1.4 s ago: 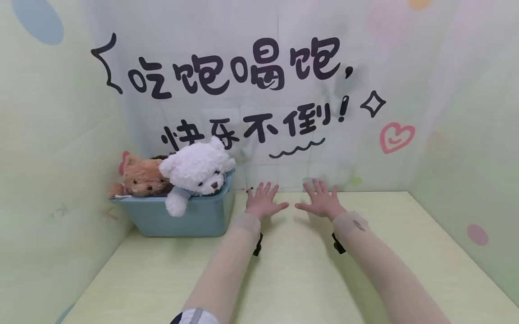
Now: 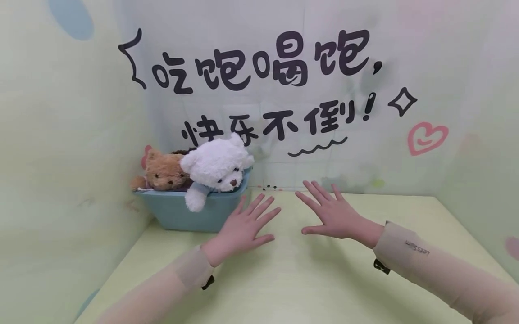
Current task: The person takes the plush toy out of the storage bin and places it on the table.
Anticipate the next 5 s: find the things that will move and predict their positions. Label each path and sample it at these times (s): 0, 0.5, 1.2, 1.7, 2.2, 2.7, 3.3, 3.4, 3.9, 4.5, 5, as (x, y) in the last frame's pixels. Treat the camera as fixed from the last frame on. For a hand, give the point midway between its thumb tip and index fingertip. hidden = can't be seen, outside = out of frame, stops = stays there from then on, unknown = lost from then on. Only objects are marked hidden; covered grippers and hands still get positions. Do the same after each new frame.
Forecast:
white teddy bear in blue hoodie: (216, 172) (216, 172) (216, 172) (216, 172) (212, 175) (211, 171) (219, 155) (220, 152) (226, 140) (231, 133) (235, 127)
left hand: (269, 223) (229, 229) (188, 199) (184, 200) (183, 199) (185, 199) (189, 197) stops
right hand: (292, 211) (278, 202) (240, 182) (222, 174) (211, 173) (209, 164) (222, 139) (223, 136) (234, 120) (240, 107) (246, 101)

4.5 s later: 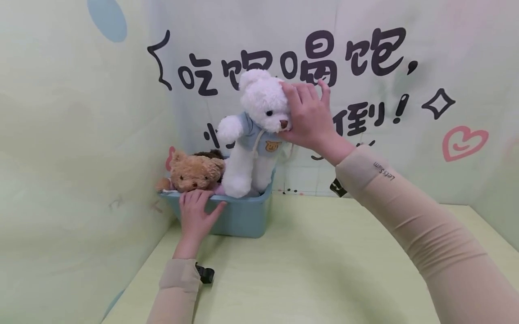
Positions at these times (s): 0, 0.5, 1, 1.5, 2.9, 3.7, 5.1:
white teddy bear in blue hoodie: (259, 134) (264, 128) (264, 133) (263, 135) (306, 135) (350, 147) (364, 177)
right hand: (271, 108) (277, 101) (277, 107) (276, 111) (306, 106) (350, 120) (361, 155)

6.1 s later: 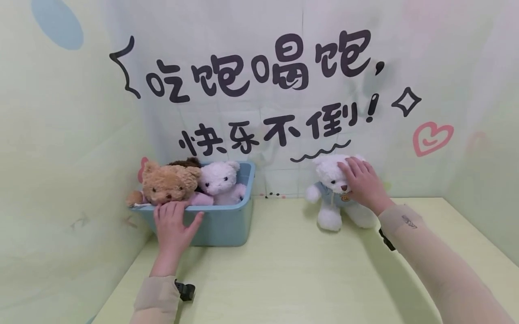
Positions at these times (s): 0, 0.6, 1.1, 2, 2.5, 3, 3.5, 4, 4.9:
right hand: (335, 178) (336, 178) (334, 178) (339, 176) (338, 176) (338, 176) (336, 176) (337, 183) (304, 157)

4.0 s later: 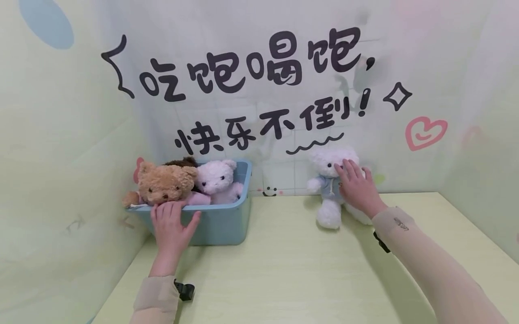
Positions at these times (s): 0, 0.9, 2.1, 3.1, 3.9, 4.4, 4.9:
white teddy bear in blue hoodie: (337, 187) (319, 184) stops
blue plastic storage bin: (195, 219) (194, 220) (193, 220) (192, 227) (190, 234) stops
left hand: (186, 208) (185, 208) (185, 212) (182, 221) (178, 228) stops
right hand: (331, 175) (299, 151) (251, 147) (254, 148) (214, 163) (167, 185) (144, 186)

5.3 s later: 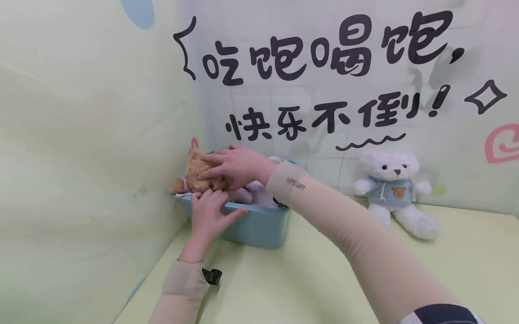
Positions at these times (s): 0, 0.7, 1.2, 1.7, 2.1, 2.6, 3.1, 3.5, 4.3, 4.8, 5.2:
tan teddy bear in pink hoodie: (209, 181) (213, 183) (211, 181) (210, 177) (217, 171) (245, 146) (262, 152) (262, 154) (261, 155) (261, 153) (263, 146)
right hand: (205, 183) (208, 176) (205, 167) (210, 158) (219, 146) (248, 114) (259, 120) (253, 127) (247, 129) (247, 125) (251, 114)

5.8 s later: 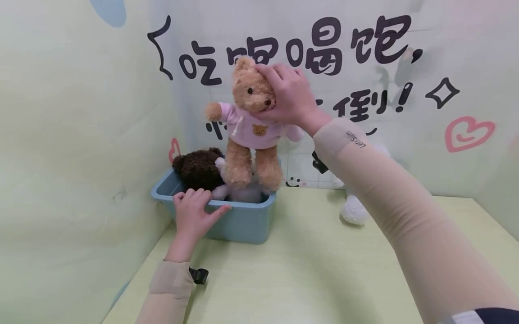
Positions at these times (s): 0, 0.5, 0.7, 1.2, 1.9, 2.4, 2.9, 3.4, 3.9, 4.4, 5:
tan teddy bear in pink hoodie: (255, 125) (288, 117) (300, 119) (318, 134) (317, 161) (311, 170) (306, 167) (303, 167) (305, 169) (306, 172) (301, 181)
right hand: (248, 92) (285, 82) (298, 85) (312, 102) (307, 134) (300, 144) (295, 142) (294, 144) (297, 148) (296, 152) (289, 158)

